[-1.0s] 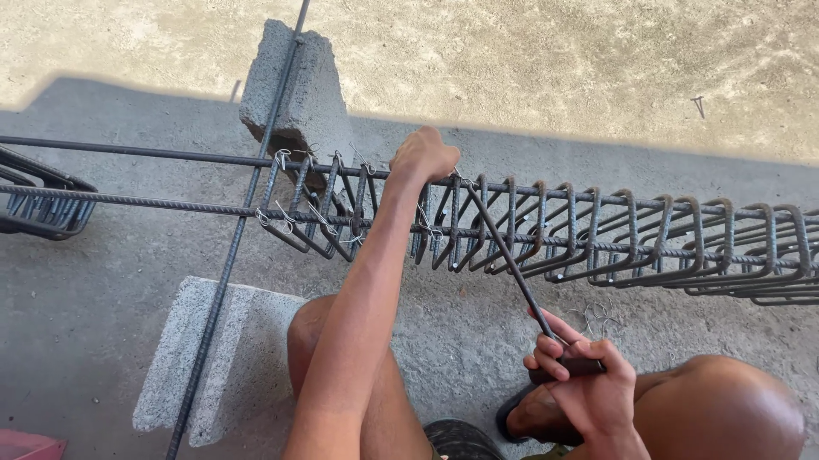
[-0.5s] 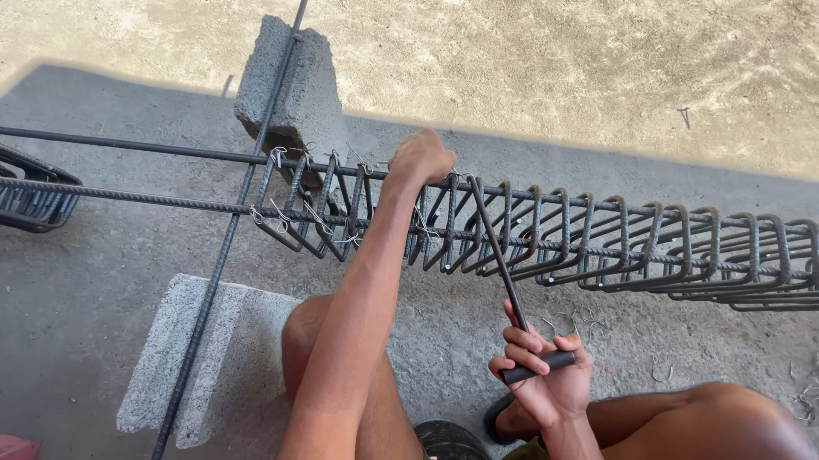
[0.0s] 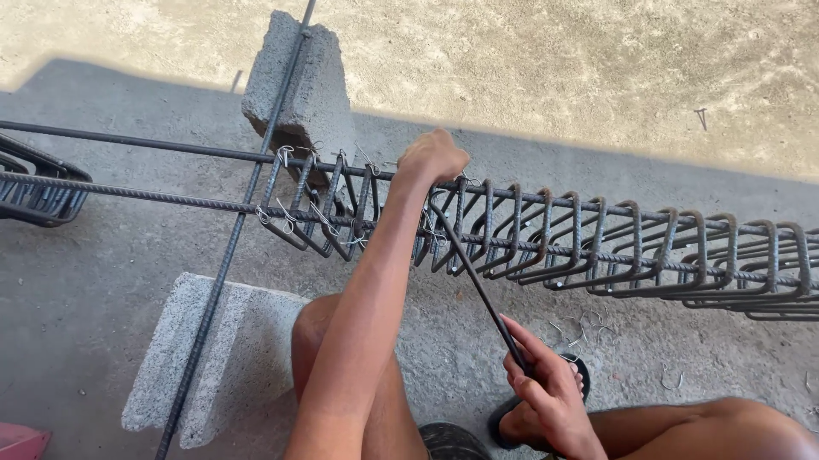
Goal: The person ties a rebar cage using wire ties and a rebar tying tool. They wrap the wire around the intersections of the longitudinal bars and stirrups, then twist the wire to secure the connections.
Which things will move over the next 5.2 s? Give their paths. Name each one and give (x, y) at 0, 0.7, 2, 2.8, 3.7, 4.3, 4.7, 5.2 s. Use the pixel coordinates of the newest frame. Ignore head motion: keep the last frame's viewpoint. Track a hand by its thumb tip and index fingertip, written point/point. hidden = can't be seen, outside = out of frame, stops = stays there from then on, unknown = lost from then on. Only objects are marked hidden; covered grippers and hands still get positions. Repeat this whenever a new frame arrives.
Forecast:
black hooked rebar tying tool: (480, 289) (456, 275) (479, 260) (452, 241) (460, 236) (476, 241) (445, 235) (577, 250)
left hand: (447, 166)/(451, 169) (440, 144)/(429, 148) (444, 144)/(429, 149) (440, 140)/(426, 148) (439, 138)/(424, 140) (441, 138)/(426, 141) (442, 134)/(426, 136) (437, 122)/(424, 138)
right hand: (516, 384)/(501, 323) (451, 363)/(461, 303) (459, 345)/(478, 293) (421, 324)/(446, 273) (425, 325)/(451, 271) (442, 327)/(467, 275) (420, 318)/(441, 267) (551, 345)/(565, 281)

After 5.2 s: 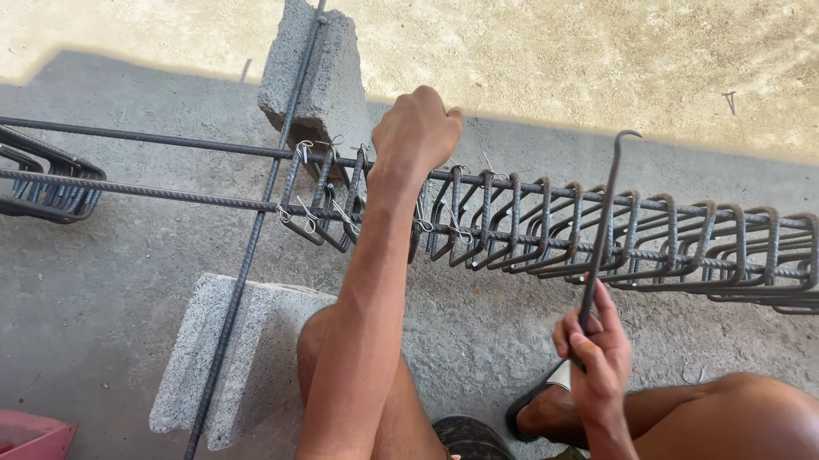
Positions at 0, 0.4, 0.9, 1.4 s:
black hooked rebar tying tool: (599, 245) (693, 218) (663, 238) (650, 239)
left hand: (455, 116)/(441, 133) (682, 436)/(606, 422) (570, 371)/(571, 364) (566, 346)/(563, 343)
right hand: (573, 342)/(586, 278) (711, 308)/(716, 251) (669, 322)/(686, 262) (663, 324)/(675, 257)

